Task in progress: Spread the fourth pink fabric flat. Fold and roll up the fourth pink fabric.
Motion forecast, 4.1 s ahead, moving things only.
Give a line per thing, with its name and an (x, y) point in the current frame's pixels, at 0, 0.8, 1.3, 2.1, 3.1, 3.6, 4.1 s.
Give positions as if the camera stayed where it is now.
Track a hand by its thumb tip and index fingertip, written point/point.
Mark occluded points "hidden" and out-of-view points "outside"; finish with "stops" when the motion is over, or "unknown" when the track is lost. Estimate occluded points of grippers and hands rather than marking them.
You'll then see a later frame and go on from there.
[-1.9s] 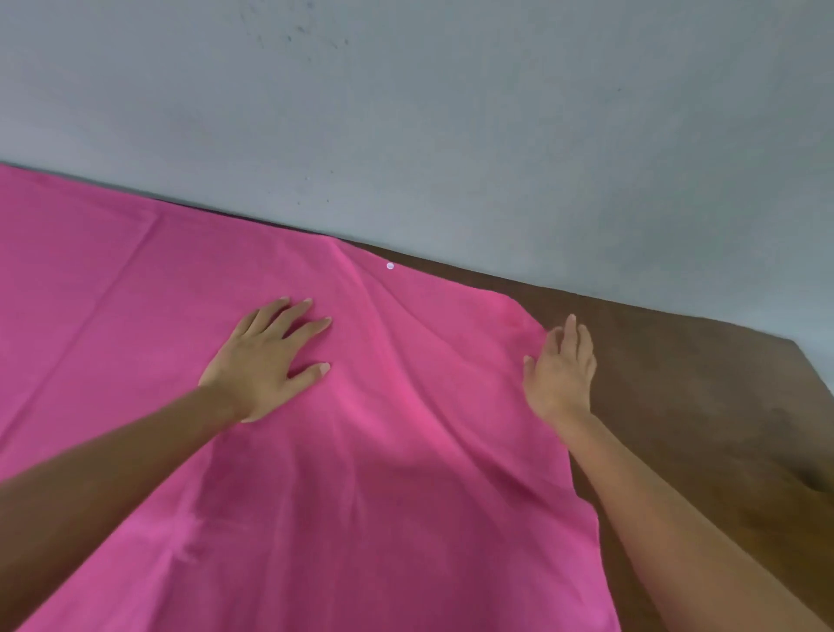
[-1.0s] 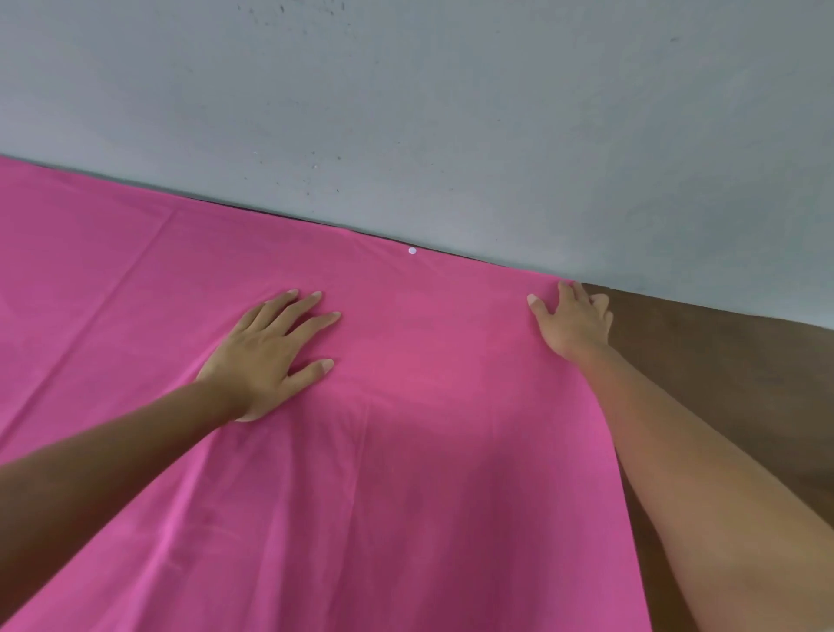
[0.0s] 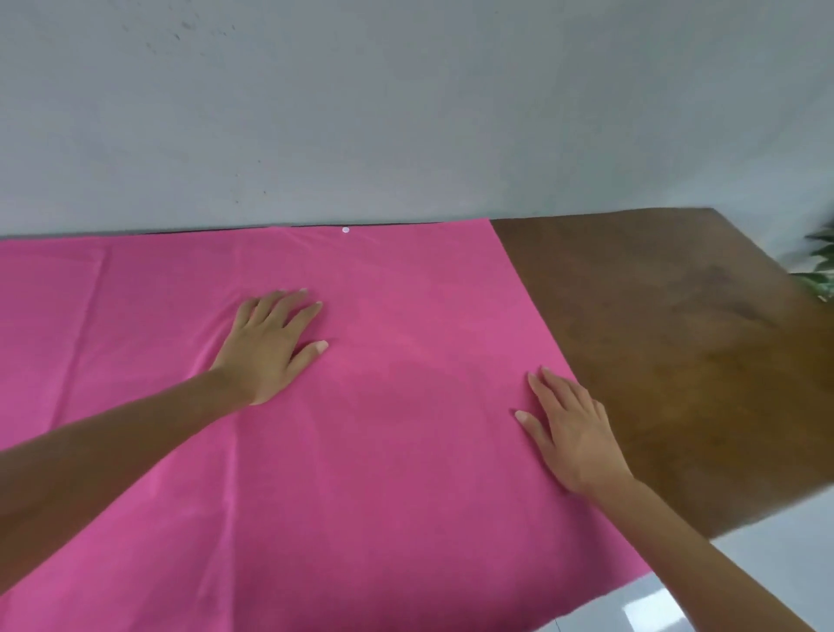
pink fabric sheet with white snaps: (261, 430) (261, 430) (352, 398) (349, 428) (210, 439) (96, 499) outside
left hand: (320, 340)/(310, 310) (536, 379)/(538, 354) (552, 362)/(565, 366) (530, 354)/(528, 357) (337, 398)/(319, 393) (228, 443)/(212, 447) outside
right hand: (523, 411)/(533, 376) (663, 567)/(651, 504) (648, 538)/(650, 514) (636, 574)/(645, 575) outside outside outside

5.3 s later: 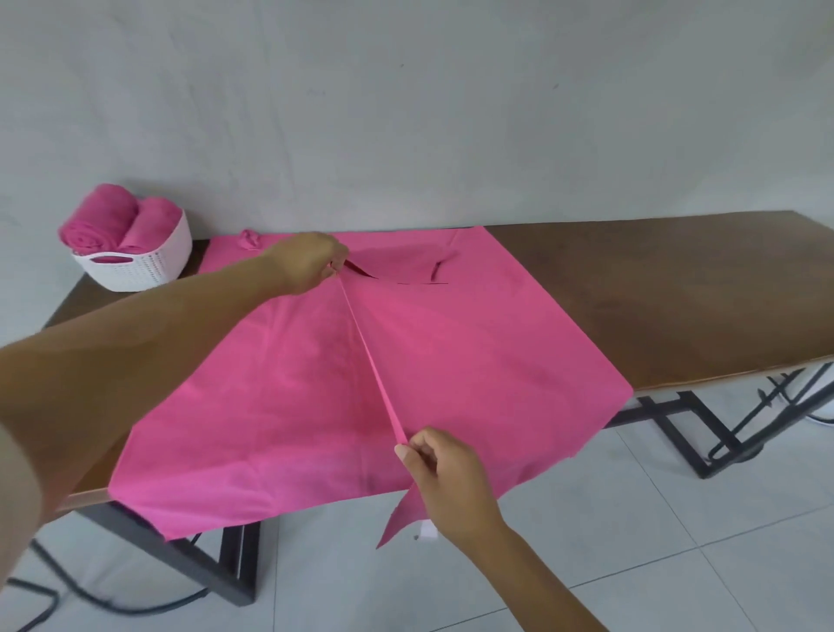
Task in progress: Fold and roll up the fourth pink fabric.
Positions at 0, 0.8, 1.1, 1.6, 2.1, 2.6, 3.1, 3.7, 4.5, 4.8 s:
pink fabric sheet with white snaps: (365, 378) (272, 385) (258, 383) (295, 373) (292, 368) (314, 367) (329, 368) (371, 362) (349, 345) (332, 341)
left hand: (322, 268)/(330, 274) (144, 247)/(151, 252) (110, 273)/(109, 264) (110, 376)/(105, 352) (114, 472)/(119, 377) (89, 499)/(101, 388) (169, 459)/(145, 369) (327, 392)/(300, 368) (312, 327)/(293, 322) (277, 321)/(266, 302)
right hand: (401, 444)/(419, 467) (129, 458)/(154, 476) (51, 475)/(71, 485) (109, 498)/(113, 478) (261, 424)/(255, 410) (334, 401)/(334, 379) (394, 384)/(397, 352) (456, 393)/(449, 358) (378, 306)/(381, 299) (337, 286)/(336, 274)

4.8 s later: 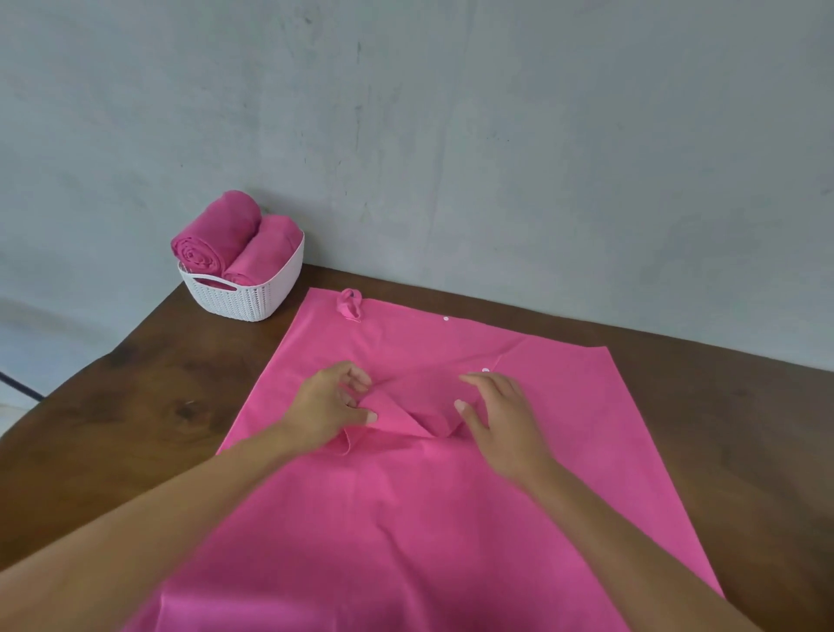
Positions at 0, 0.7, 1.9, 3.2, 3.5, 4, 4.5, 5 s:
pink fabric sheet with white snaps: (437, 476) (414, 425) (413, 407) (432, 444) (428, 450) (433, 454) (440, 457) (435, 469)
left hand: (375, 423)/(367, 392) (330, 333)/(306, 346) (329, 288)/(317, 300) (304, 337)/(304, 346) (305, 337)/(301, 347) (305, 339)/(300, 351) (310, 338)/(305, 349) (304, 333)/(300, 349)
right hand: (462, 400)/(462, 378) (357, 313)/(358, 317) (377, 306)/(369, 317) (544, 357)/(543, 361) (559, 393)/(557, 395) (582, 351)/(580, 350) (630, 369)/(622, 370) (673, 388)/(668, 390)

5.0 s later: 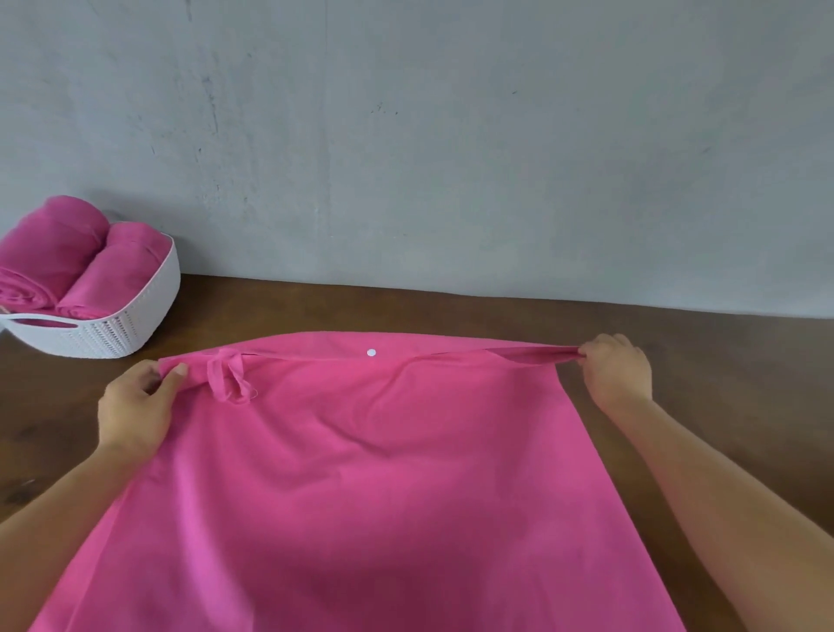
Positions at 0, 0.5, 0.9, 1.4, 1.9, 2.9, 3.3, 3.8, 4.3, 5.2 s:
pink fabric sheet with white snaps: (362, 495) (361, 541) (378, 580) outside outside outside outside outside outside outside
left hand: (184, 367)/(182, 387) (182, 370)/(182, 387) (181, 394)/(179, 394) (168, 525)/(163, 523) outside outside outside outside outside outside
right hand: (593, 361)/(589, 363) (612, 421)/(615, 433) (642, 431)/(643, 440) (710, 506)/(697, 508) (730, 623)/outside outside outside outside outside (762, 562)/(752, 567)

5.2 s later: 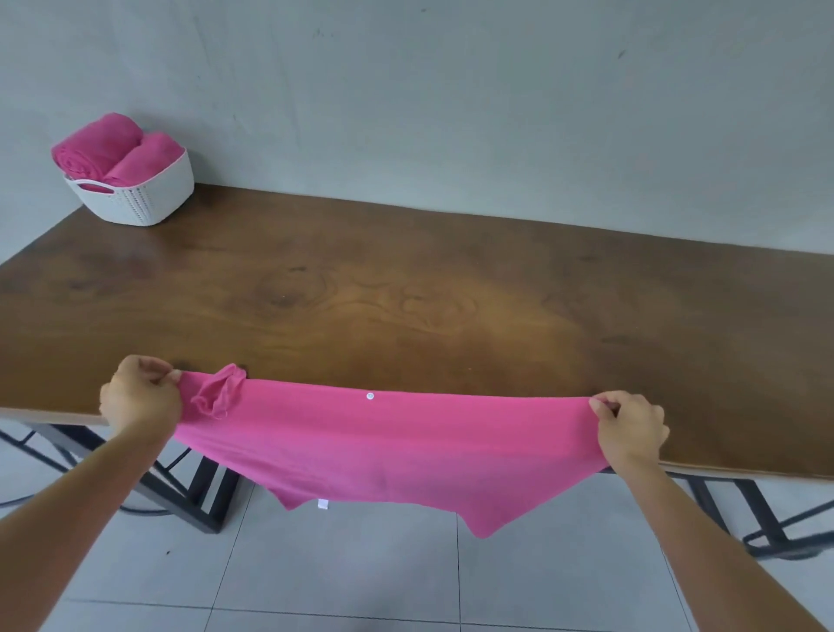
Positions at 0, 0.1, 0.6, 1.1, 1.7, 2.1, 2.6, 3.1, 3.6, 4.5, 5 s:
pink fabric sheet with white snaps: (384, 451) (387, 443) (397, 416) (401, 359) (412, 310) (416, 290) (419, 292) (400, 318) stops
left hand: (171, 376)/(170, 371) (179, 367)/(179, 363) (228, 304)/(229, 301) (263, 250)/(263, 246) (291, 211)/(290, 209) (304, 194)/(300, 192) (308, 192)/(299, 190) (358, 237)/(336, 224) (406, 261)/(393, 250) (428, 289)/(425, 275) (565, 330)/(587, 330)
right hand: (601, 400)/(593, 406) (603, 392)/(592, 399) (594, 352)/(586, 347) (574, 296)/(568, 292) (563, 247)/(557, 246) (554, 227)/(553, 227) (549, 223)/(560, 225) (528, 250)/(547, 244) (544, 288)/(570, 290) (573, 405)/(613, 394) (607, 422)/(613, 416)

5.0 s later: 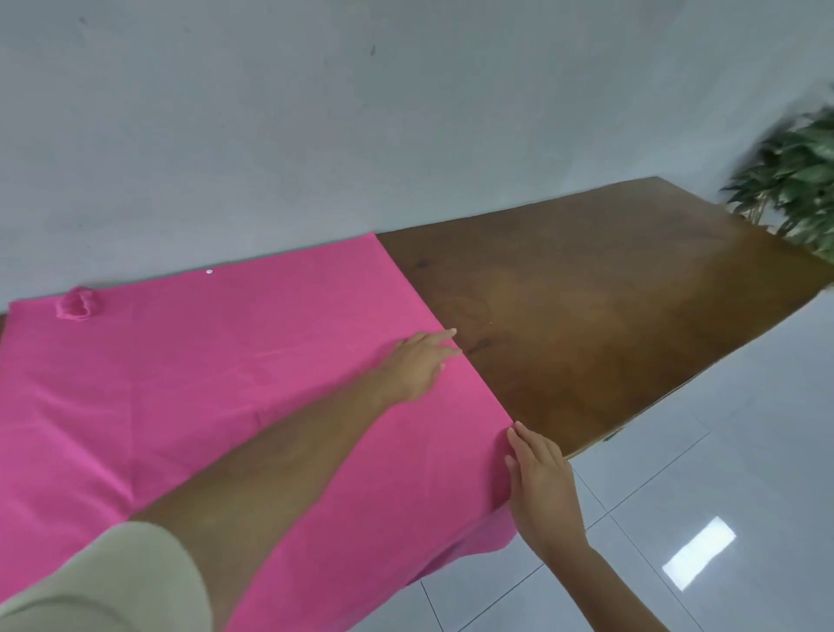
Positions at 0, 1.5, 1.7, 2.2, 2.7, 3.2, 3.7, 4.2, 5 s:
pink fabric sheet with white snaps: (241, 437) (239, 494) (231, 508) (181, 541) (96, 609) outside (81, 612) (76, 602) (70, 628)
left hand: (435, 361)/(454, 350) (317, 354)/(317, 358) (259, 373)/(273, 380) (91, 396)/(118, 403) outside outside outside outside outside
right hand: (510, 452)/(511, 434) (458, 520)/(473, 547) (425, 557)/(450, 590) outside outside outside outside outside outside

